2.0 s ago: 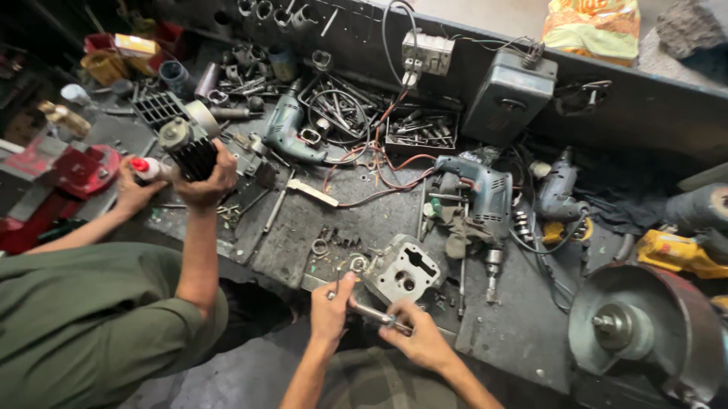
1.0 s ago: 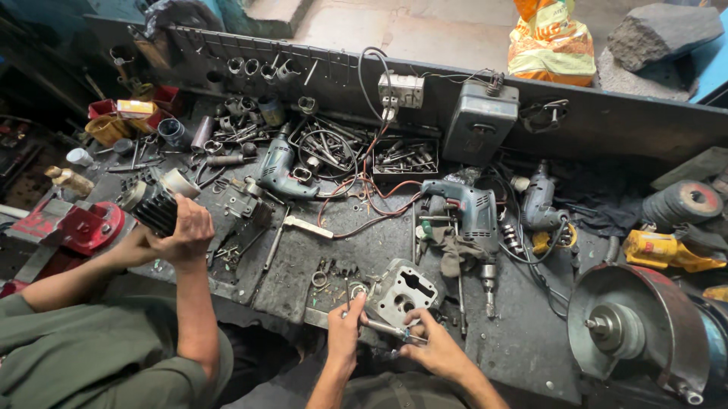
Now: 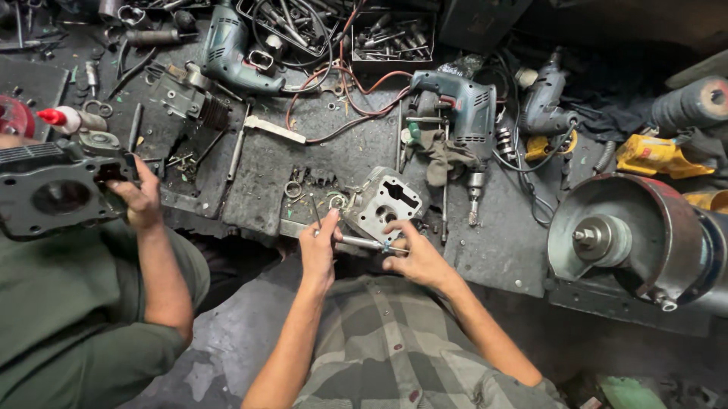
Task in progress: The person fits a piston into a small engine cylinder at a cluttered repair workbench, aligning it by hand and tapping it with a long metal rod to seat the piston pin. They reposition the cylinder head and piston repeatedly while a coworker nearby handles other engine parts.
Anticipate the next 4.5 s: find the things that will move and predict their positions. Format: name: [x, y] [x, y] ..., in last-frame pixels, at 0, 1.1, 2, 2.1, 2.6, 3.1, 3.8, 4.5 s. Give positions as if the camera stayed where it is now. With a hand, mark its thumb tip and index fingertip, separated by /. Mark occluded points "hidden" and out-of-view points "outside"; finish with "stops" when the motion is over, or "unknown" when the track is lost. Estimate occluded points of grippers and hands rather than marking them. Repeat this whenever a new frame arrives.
metal T-handle tool: [356, 241] [345, 224] [368, 227] [368, 226] [358, 241] [365, 243] [375, 236] [375, 238]
small blue cutter bit: [386, 248] [444, 198] [428, 208] [427, 208] [411, 224] [393, 243] [402, 236] [400, 240]
left hand: [332, 213]/[337, 235] [356, 224]/[363, 207] [373, 236]/[373, 216] [372, 235]/[372, 215] [352, 233]/[364, 240] [363, 246]/[371, 247] [369, 232]/[377, 237] [368, 227]/[375, 236]
right hand: [390, 261]/[388, 240] [456, 193]/[440, 197] [429, 210]/[424, 199] [430, 210]/[424, 199] [396, 253]/[392, 240] [404, 255]/[400, 243] [433, 210]/[414, 245] [416, 219]/[411, 254]

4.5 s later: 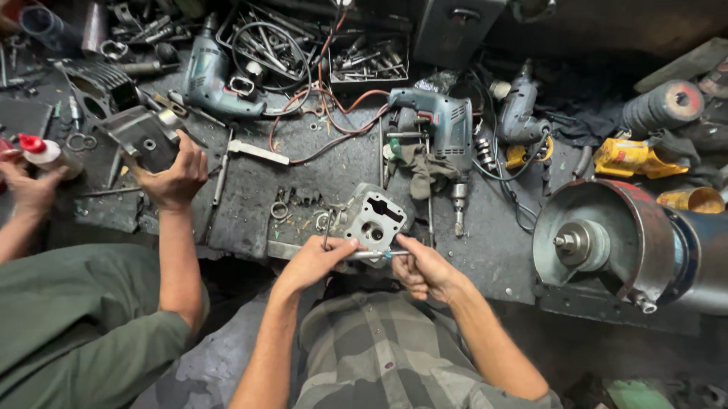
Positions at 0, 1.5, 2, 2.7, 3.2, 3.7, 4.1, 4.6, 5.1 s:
silver cylinder head: [374, 220] [374, 220] [374, 220] [374, 220] [380, 216] [396, 188] [388, 194] [389, 193] [392, 189]
metal T-handle tool: [362, 254] [355, 253] [355, 255] [471, 222] [452, 249] [471, 253] [417, 241] [410, 225] [409, 226]
small blue cutter bit: [387, 254] [378, 255] [382, 256] [477, 182] [451, 223] [469, 225] [401, 220] [391, 206] [387, 208]
left hand: [354, 244]/[362, 252] [349, 240]/[360, 248] [352, 242]/[363, 249] [408, 283]/[422, 258] [397, 238]/[374, 182] [408, 206]/[388, 150] [356, 171]/[360, 164] [366, 172]/[366, 169] [369, 180]/[371, 176]
right hand: [401, 233]/[399, 268] [401, 236]/[392, 275] [406, 235]/[389, 275] [469, 218]/[461, 201] [439, 259]/[439, 239] [456, 260]/[459, 240] [413, 245]/[412, 222] [408, 235]/[398, 211] [405, 231]/[403, 213]

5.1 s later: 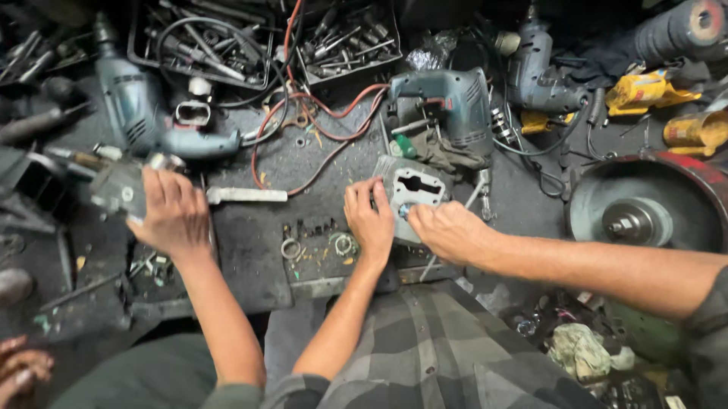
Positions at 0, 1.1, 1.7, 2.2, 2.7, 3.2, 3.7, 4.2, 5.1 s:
silver cylinder head: [412, 195] [410, 196] [414, 197] [413, 194] [419, 206] [420, 208] [406, 207] [412, 205] [414, 204]
metal T-handle tool: [435, 225] [428, 219] [438, 229] [446, 230] [437, 232] [437, 235] [428, 237] [432, 240] [432, 230]
small blue cutter bit: [405, 210] [403, 209] [410, 215] [413, 214] [409, 215] [411, 217] [398, 222] [402, 225] [405, 213]
left hand: [378, 186]/[378, 180] [381, 184]/[382, 175] [388, 193]/[388, 181] [393, 198]/[390, 181] [401, 191]/[401, 177] [401, 186]/[401, 177] [379, 194]/[378, 183] [383, 207]/[386, 187] [396, 196]/[388, 177]
right hand: [431, 232]/[424, 212] [440, 210]/[451, 174] [438, 237]/[430, 214] [438, 214]/[419, 228] [483, 222]/[456, 194] [470, 252]/[459, 221] [423, 253]/[415, 223] [431, 251]/[424, 228] [483, 233]/[489, 197]

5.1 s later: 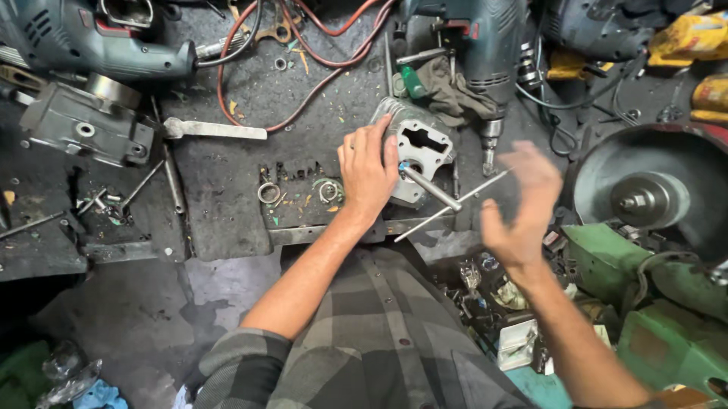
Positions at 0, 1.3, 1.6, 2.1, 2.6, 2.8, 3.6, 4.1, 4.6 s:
metal T-handle tool: [433, 190] [427, 186] [439, 194] [438, 192] [430, 185] [439, 199] [434, 190] [446, 211] [436, 191]
small blue cutter bit: [404, 167] [401, 166] [406, 174] [407, 169] [405, 164] [409, 176] [403, 168] [413, 184] [404, 167]
left hand: [392, 141]/[386, 117] [392, 141]/[391, 115] [393, 144]/[384, 133] [393, 145]/[388, 132] [392, 140]/[387, 129] [392, 146]/[387, 134] [390, 140]/[380, 121] [396, 162]/[394, 131] [392, 146]/[393, 122]
right hand: [491, 199]/[507, 159] [465, 214]/[443, 180] [435, 205]/[427, 174] [431, 173]/[421, 174] [436, 197]/[433, 173] [437, 205]/[434, 186] [470, 211]/[454, 176] [440, 240]/[436, 191] [473, 182]/[481, 146]

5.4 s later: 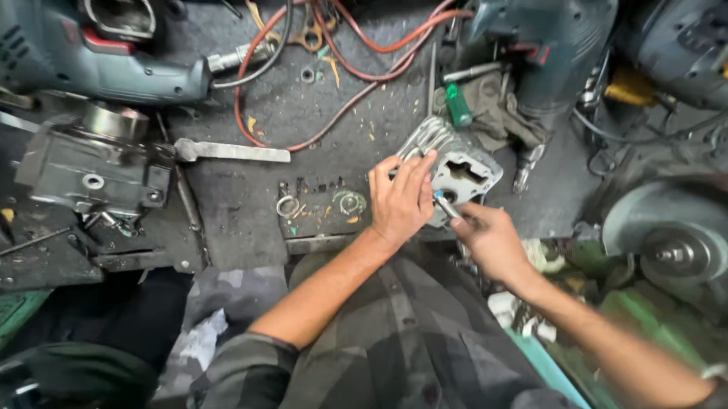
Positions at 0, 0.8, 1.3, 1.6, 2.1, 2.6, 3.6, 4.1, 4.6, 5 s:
silver cylinder head: [455, 173] [454, 175] [456, 170] [451, 175] [456, 171] [450, 172] [458, 168] [458, 153] [474, 122] [475, 122]
metal T-handle tool: [457, 218] [463, 209] [468, 225] [473, 235] [466, 221] [468, 216] [470, 226] [489, 201] [517, 173] [514, 180]
small blue cutter bit: [439, 197] [436, 182] [437, 192] [443, 207] [439, 191] [438, 189] [440, 194] hidden hidden hidden
left hand: [425, 176]/[431, 152] [427, 163]/[434, 141] [424, 175]/[432, 148] [425, 161]/[431, 139] [427, 171]/[433, 145] [427, 162]/[430, 140] [427, 173]/[431, 147] [443, 144]/[449, 121] [478, 126]/[475, 98] [481, 129]/[477, 106]
right hand: [449, 236]/[455, 215] [459, 222]/[459, 195] [463, 219]/[454, 214] [541, 251]/[593, 213] [465, 247]/[462, 200] [492, 217]/[486, 192] [475, 200]/[439, 213] [517, 230]/[541, 199] [503, 182]/[513, 161] [500, 192]/[500, 162]

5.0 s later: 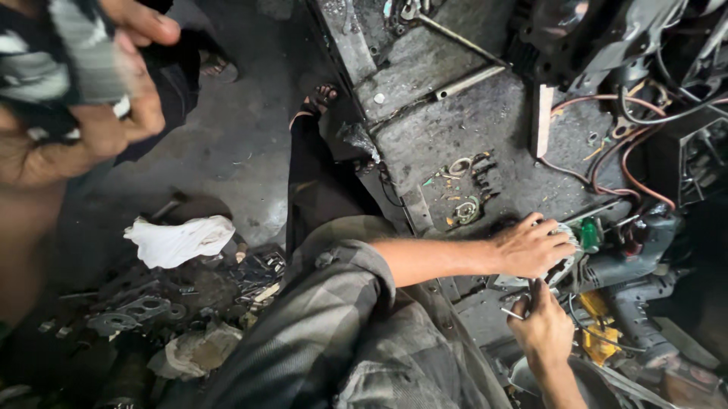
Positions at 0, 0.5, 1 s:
right hand: [523, 300]/[535, 284] [547, 289]/[527, 281] [552, 277]/[531, 267]

